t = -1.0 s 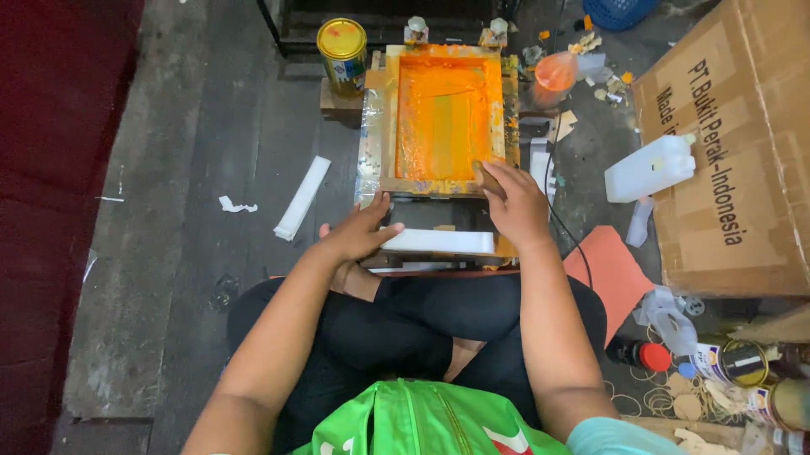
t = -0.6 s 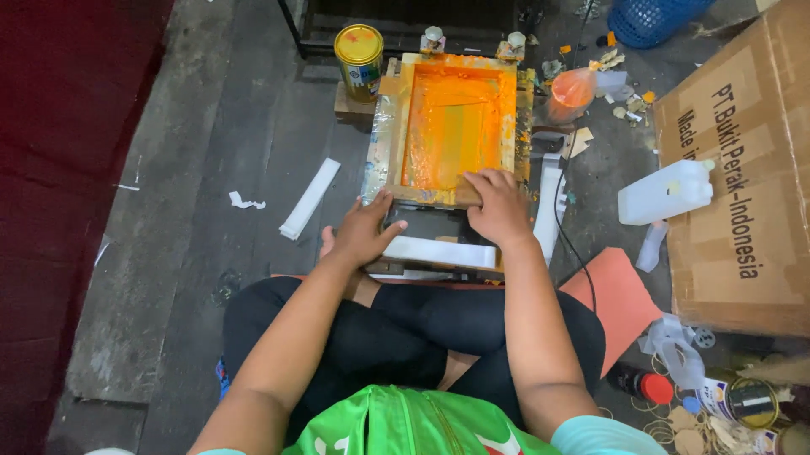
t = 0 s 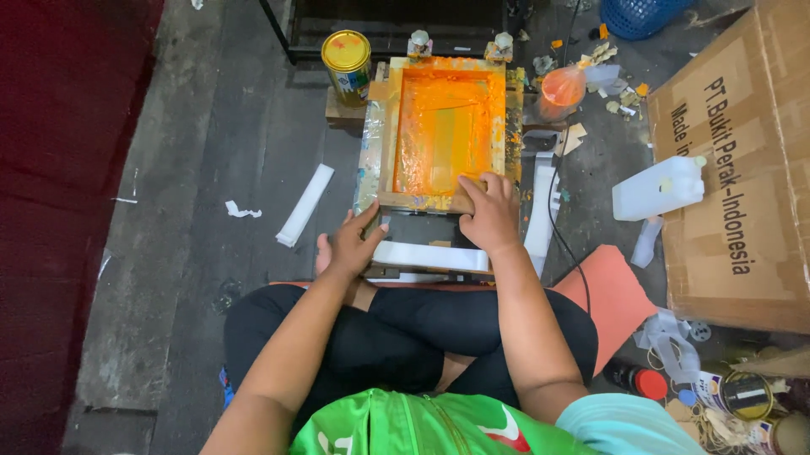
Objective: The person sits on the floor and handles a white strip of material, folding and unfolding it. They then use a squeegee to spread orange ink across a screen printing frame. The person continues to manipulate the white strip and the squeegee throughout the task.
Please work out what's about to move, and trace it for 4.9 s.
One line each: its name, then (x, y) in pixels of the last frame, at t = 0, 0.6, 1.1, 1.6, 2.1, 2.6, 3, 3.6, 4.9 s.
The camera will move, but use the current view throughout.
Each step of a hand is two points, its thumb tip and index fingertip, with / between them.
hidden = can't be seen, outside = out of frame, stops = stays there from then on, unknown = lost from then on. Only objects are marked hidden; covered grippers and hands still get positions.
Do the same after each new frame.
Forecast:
wooden screen printing frame with orange ink: (443, 134) (445, 135) (449, 125) (449, 117) (451, 117) (446, 128) stops
wooden squeegee: (470, 192) (471, 187) (490, 168) (492, 157) (490, 158) (476, 177) (473, 186) stops
white ribbon strip: hidden hidden hidden (437, 201) (421, 201) (400, 217) (409, 206) (443, 218) (447, 214)
left hand: (386, 225)/(376, 201) (384, 223)/(376, 199) (374, 221)/(372, 196) (431, 216)/(437, 191) (411, 225)/(414, 216) (353, 202)/(363, 205) (355, 196)/(364, 199) (380, 207)/(392, 202) (376, 197)/(387, 214)
right hand: (466, 216)/(461, 182) (454, 214)/(456, 177) (456, 196)/(462, 174) (458, 182)/(476, 164) (456, 184)/(475, 164) (456, 201)/(463, 176) (455, 208)/(453, 183) (408, 227)/(406, 190) (422, 210)/(416, 197)

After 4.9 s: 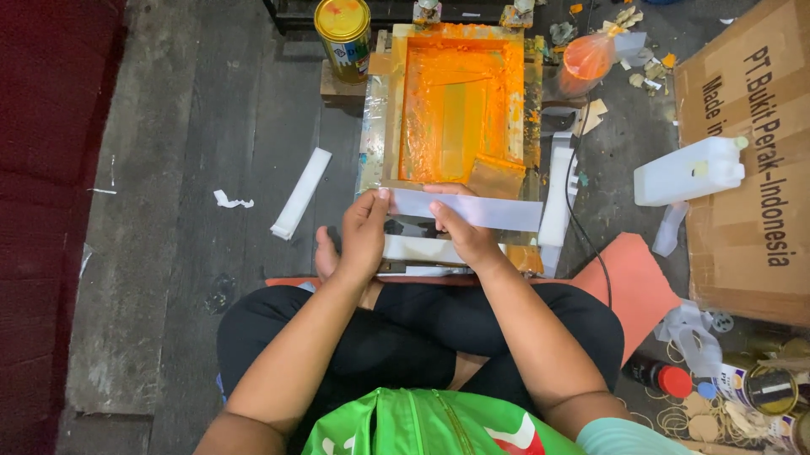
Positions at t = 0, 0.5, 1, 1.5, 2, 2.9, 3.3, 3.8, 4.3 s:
white ribbon strip: (462, 209) (442, 204) (405, 187) (397, 184) (385, 177) (360, 199) (387, 208) (384, 208) (369, 204)
left hand: (382, 190)/(394, 210) (358, 184)/(372, 205) (321, 176)/(339, 196) (314, 172)/(334, 190) (301, 167)/(320, 182) (397, 202)/(406, 171) (415, 207)/(420, 182) (416, 207)/(415, 186) (409, 200)/(407, 184)
right hand: (434, 205)/(426, 189) (438, 202)/(432, 188) (464, 188)/(458, 172) (468, 187)/(455, 170) (471, 187)/(451, 179) (437, 200)/(434, 187) (423, 211)/(420, 197) (417, 214)/(416, 198) (429, 207)/(428, 193)

